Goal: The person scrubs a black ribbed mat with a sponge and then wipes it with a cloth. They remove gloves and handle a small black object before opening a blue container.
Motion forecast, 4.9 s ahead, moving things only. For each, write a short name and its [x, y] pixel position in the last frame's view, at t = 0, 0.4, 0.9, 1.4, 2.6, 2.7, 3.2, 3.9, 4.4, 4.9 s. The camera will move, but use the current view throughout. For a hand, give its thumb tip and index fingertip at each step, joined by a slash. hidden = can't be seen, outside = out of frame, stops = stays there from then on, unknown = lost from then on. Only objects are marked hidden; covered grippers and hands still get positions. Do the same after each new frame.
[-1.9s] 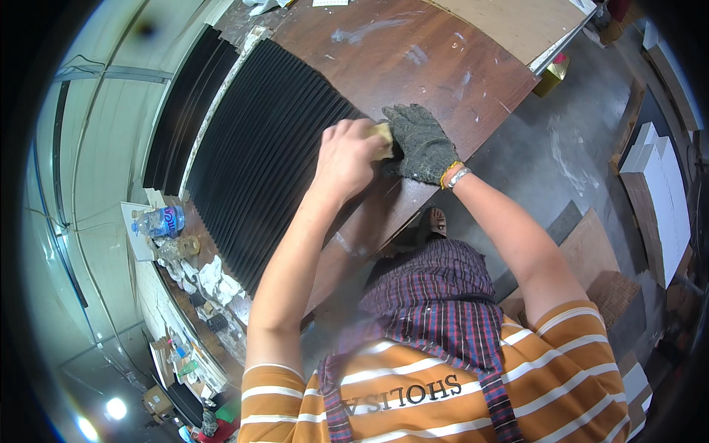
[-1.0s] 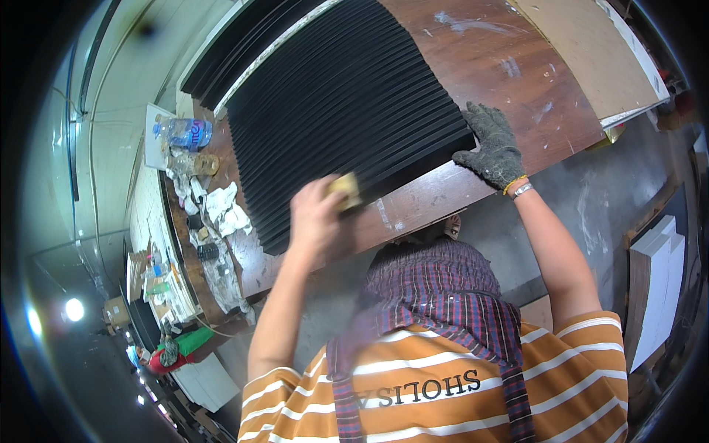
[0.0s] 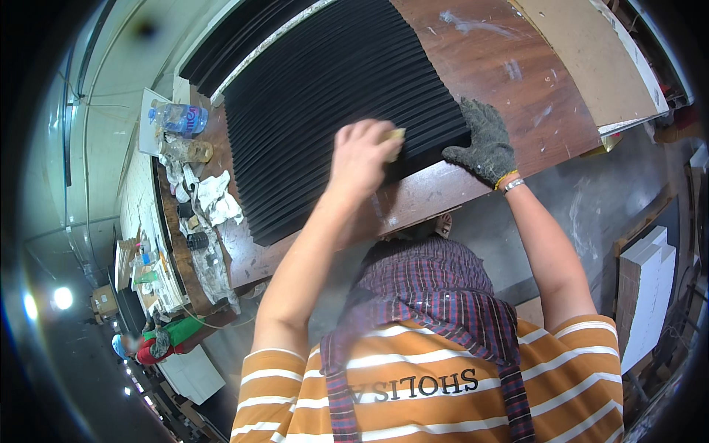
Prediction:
yellow sponge: [393, 142] [387, 131] [235, 248] [245, 235] [239, 151] [292, 154] [252, 150] [296, 117] [351, 119] [339, 101]
left hand: [368, 157]/[388, 142] [375, 154]/[386, 140] [241, 254]/[244, 236] [245, 246]/[250, 230] [235, 174]/[243, 161] [266, 170]/[277, 160] [244, 168]/[256, 159] [271, 139]/[284, 130] [326, 134]/[339, 125] [310, 114]/[330, 101]
right hand: [447, 151]/[463, 102] [448, 151]/[464, 102] [455, 149]/[465, 101] [465, 131]/[474, 100] [479, 125]/[484, 112] [479, 125]/[484, 112] [477, 126]/[481, 112] [476, 130]/[481, 114] stops

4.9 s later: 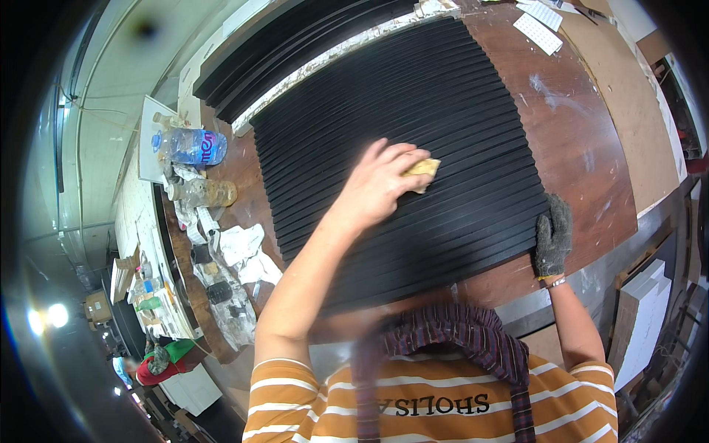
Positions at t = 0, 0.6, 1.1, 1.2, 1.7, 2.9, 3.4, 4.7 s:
yellow sponge: [422, 173] [390, 73] [421, 81] [331, 122] [368, 87] [447, 24] [335, 67] [246, 133]
left hand: [383, 181]/[412, 173] [375, 91]/[390, 73] [403, 91]/[420, 82] [315, 139]/[329, 124] [345, 101]/[372, 87] [430, 27]/[448, 18] [325, 68]/[339, 59] [244, 144]/[251, 129]

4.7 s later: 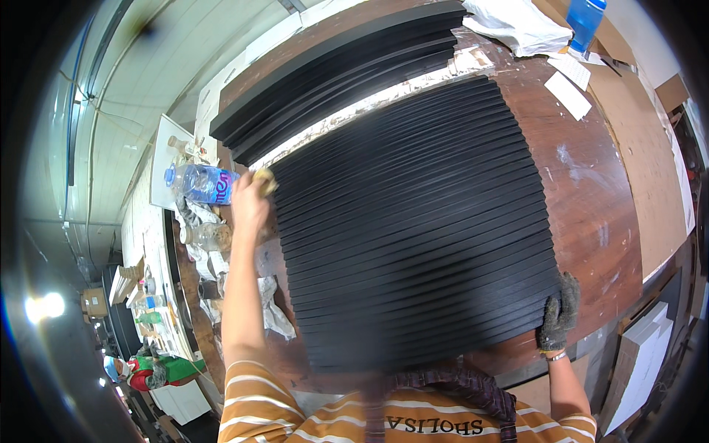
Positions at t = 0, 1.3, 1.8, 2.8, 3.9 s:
yellow sponge: [264, 181] [261, 188] [259, 193] [250, 200] [271, 230]
left hand: [262, 192]/[270, 176] [265, 198]/[273, 180] [257, 204]/[266, 188] [250, 212]/[256, 194] [267, 240]/[277, 225]

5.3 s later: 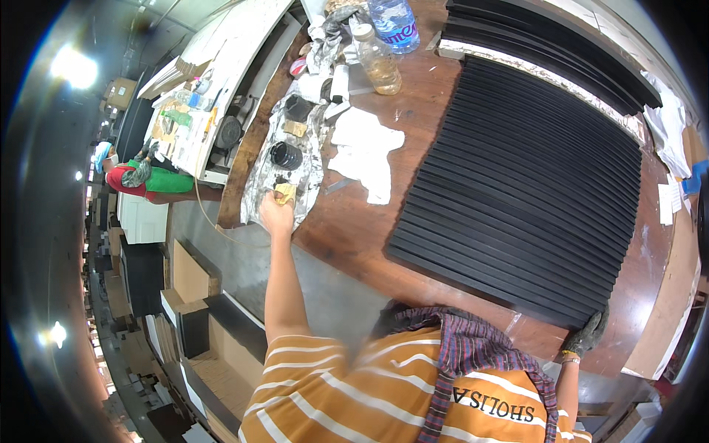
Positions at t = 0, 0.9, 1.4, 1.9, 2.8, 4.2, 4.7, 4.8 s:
white wiping cloth: [364, 150] [423, 169] [554, 288] [575, 302] [394, 238] [490, 255] [546, 287] [500, 267]
left hand: [289, 201]/[280, 197] [411, 156]/[414, 145] [534, 299]/[561, 288] [557, 291]/[571, 276] [369, 238]/[389, 222] [453, 269]/[478, 263] [508, 305]/[536, 298] [462, 284]/[493, 280]
right hand: [598, 313]/[603, 305] [591, 311]/[600, 303] [590, 305]/[600, 298] [569, 311]/[596, 289] [566, 314]/[601, 287] [570, 313]/[602, 287] [590, 299]/[604, 286] [588, 300]/[603, 287]

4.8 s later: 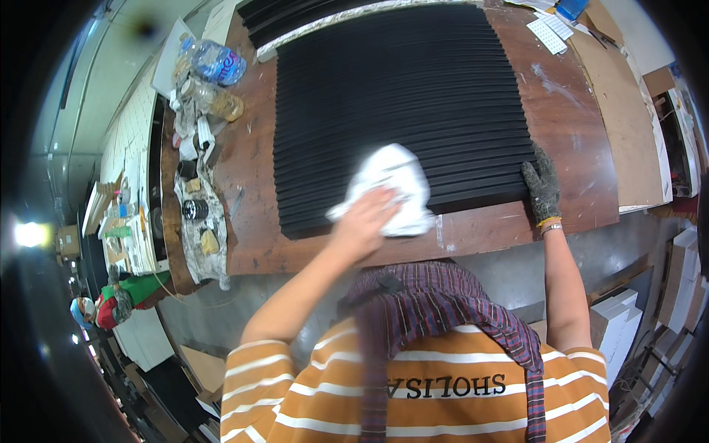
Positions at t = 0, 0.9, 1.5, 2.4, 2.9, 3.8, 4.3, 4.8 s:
white wiping cloth: [391, 188] [537, 96] [299, 90] [297, 59] [510, 31] [471, 18] [434, 12] [271, 55]
left hand: [372, 225]/[396, 204] [520, 103]/[540, 95] [286, 105]/[291, 87] [307, 75]/[303, 63] [507, 24]/[517, 17] [459, 19]/[472, 15] [431, 13]/[429, 2] [271, 63]/[272, 51]
right hand: [522, 166]/[531, 145] [514, 177]/[530, 157] [508, 102]/[524, 83] [485, 77]/[498, 57] [484, 80]/[498, 61] [467, 38]/[483, 14] [464, 28]/[479, 7] [460, 22]/[472, 6]

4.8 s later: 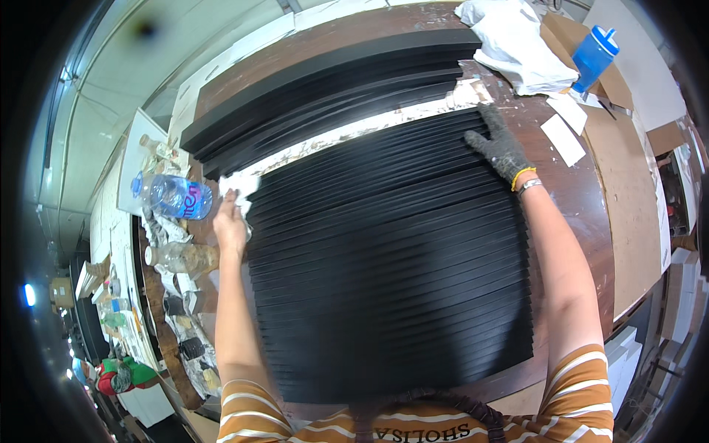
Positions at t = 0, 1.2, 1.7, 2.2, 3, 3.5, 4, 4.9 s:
white wiping cloth: [237, 190] [354, 190] [277, 227] [364, 161] [238, 264] [265, 281] [264, 282] [338, 290]
left hand: [239, 203]/[238, 183] [349, 210]/[353, 186] [268, 245]/[269, 231] [360, 180]/[365, 156] [245, 266]/[247, 253] [268, 292]/[273, 280] [266, 293]/[266, 281] [306, 300]/[310, 283]
right hand: [463, 138]/[477, 105] [468, 133]/[478, 103] [426, 172]/[434, 126] [410, 200]/[419, 157] [410, 196]/[418, 154] [432, 246]/[438, 203] unknown

